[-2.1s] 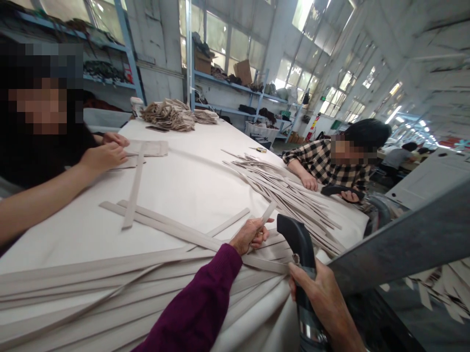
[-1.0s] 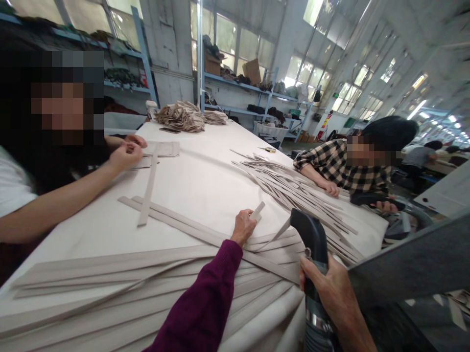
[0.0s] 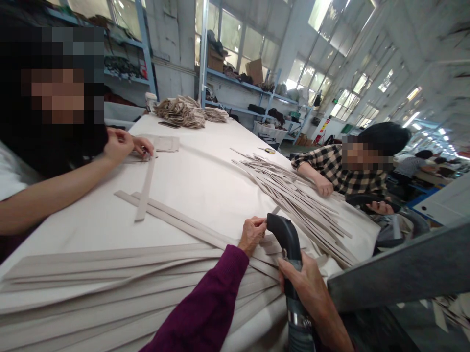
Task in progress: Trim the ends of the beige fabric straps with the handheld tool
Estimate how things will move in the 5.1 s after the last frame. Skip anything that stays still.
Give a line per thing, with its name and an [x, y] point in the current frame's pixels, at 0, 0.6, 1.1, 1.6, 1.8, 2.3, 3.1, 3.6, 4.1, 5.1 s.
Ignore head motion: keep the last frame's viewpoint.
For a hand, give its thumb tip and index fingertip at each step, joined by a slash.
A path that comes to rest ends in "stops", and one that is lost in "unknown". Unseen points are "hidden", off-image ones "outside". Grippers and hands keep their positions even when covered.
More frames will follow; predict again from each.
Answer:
black handheld trimmer with hose: [289, 244] [290, 238] [300, 236] [292, 241] [290, 248] [304, 243] [295, 246] [296, 236] [302, 233] [332, 271]
long beige fabric strap: [176, 261] [176, 259] [177, 260] [177, 260] [176, 259] [175, 259] [177, 254] [180, 245] [178, 242] [168, 263]
left hand: [270, 222]/[273, 227] [273, 224]/[277, 227] [272, 226]/[277, 226] [275, 225]/[278, 223] [273, 224]/[276, 220] [271, 225]/[274, 218] [268, 219]/[269, 216] [271, 231]/[279, 218] [271, 233]/[278, 221] [263, 250]/[261, 236]
right hand: [280, 256]/[283, 263] [281, 246]/[284, 252] [289, 241]/[293, 248] [282, 251]/[285, 255] [281, 256]/[284, 261] [294, 252]/[299, 258] [284, 258]/[289, 264] [287, 245]/[291, 251] [291, 240]/[294, 246] [318, 286]/[323, 301]

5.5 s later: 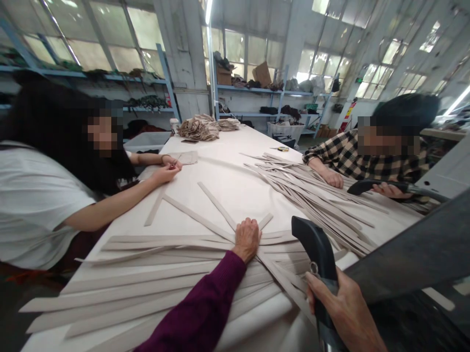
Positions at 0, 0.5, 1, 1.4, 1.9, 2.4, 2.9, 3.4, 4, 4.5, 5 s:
black handheld trimmer with hose: [321, 254] [308, 246] [286, 234] [278, 221] [275, 229] [274, 222] [271, 221] [289, 217] [274, 225] [277, 222] [281, 225]
long beige fabric strap: [187, 246] [184, 248] [189, 250] [189, 250] [192, 248] [190, 248] [190, 248] [191, 247] [192, 246] [253, 222] [242, 239]
left hand: [259, 231]/[256, 227] [259, 218]/[263, 220] [266, 215]/[270, 212] [263, 212]/[269, 207] [261, 211]/[267, 205] [263, 213]/[270, 209] [260, 211]/[269, 208] [262, 214]/[266, 207] [261, 211]/[267, 206] [268, 218]/[267, 211] [266, 218]/[266, 211]
right hand: [307, 270]/[314, 284] [295, 260]/[303, 278] [277, 247]/[282, 256] [269, 233]/[274, 238] [267, 237]/[272, 242] [265, 234]/[270, 239] [263, 234]/[268, 239] [277, 226]/[282, 233] [266, 236]/[269, 240] [269, 241]/[272, 234] [275, 237]/[275, 235]

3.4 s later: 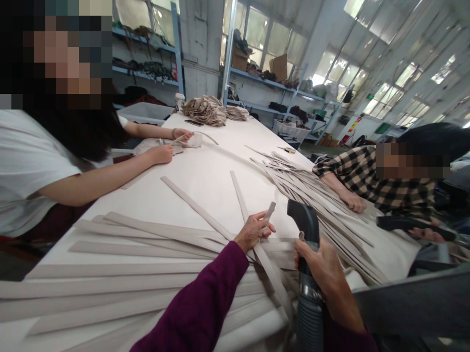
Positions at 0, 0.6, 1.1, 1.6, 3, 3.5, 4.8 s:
black handheld trimmer with hose: [308, 230] [291, 236] [293, 233] [298, 236] [295, 241] [298, 238] [290, 230]
long beige fabric strap: [191, 242] [192, 242] [262, 226] [248, 242] [198, 244] [196, 240] [195, 240]
left hand: [274, 219]/[276, 211] [274, 216]/[277, 210] [280, 225]/[276, 216] [278, 225]/[276, 215] [269, 217]/[268, 218] [266, 216]/[268, 204] [264, 215]/[266, 215]
right hand: [294, 238]/[298, 246] [281, 247]/[283, 251] [284, 253]/[285, 244] [291, 249]/[290, 246] [284, 252]/[288, 260] [289, 249]/[291, 257] [279, 240]/[283, 243]

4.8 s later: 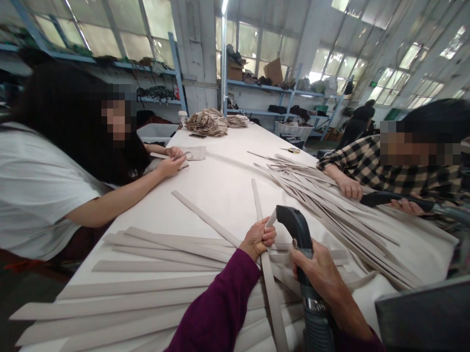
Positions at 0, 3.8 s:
bundle of beige fabric straps: [178, 288] [225, 276]
left hand: [272, 220]/[274, 220] [249, 264]/[258, 244]

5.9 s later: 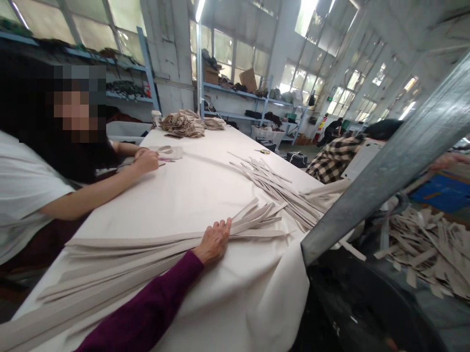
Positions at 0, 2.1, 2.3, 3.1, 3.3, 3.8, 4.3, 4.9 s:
black handheld trimmer with hose: hidden hidden [287, 249] [260, 222] [265, 219] [288, 223] [277, 225] [311, 279]
bundle of beige fabric straps: [158, 262] [165, 255] stops
left hand: [223, 238]/[231, 221] [239, 251]/[248, 237] [239, 250]/[250, 238] [238, 250]/[249, 239] [236, 249]/[249, 239] [236, 244]/[242, 235] [234, 245]/[243, 237] [239, 244]/[235, 218]

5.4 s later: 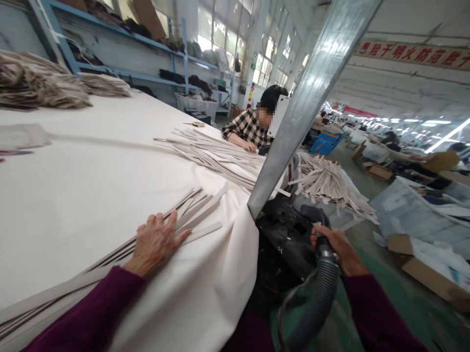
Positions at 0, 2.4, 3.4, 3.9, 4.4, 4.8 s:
black handheld trimmer with hose: [320, 227] [300, 235] hidden hidden hidden hidden
bundle of beige fabric straps: [92, 279] [92, 279] [92, 279] [20, 323] outside [27, 319]
left hand: [187, 228]/[176, 212] [188, 227]/[176, 212] [187, 228]/[176, 209] [156, 224]/[158, 207] [159, 254]/[152, 220] [122, 257]/[136, 232]
right hand: [308, 228]/[309, 235] [296, 229]/[296, 230] unknown

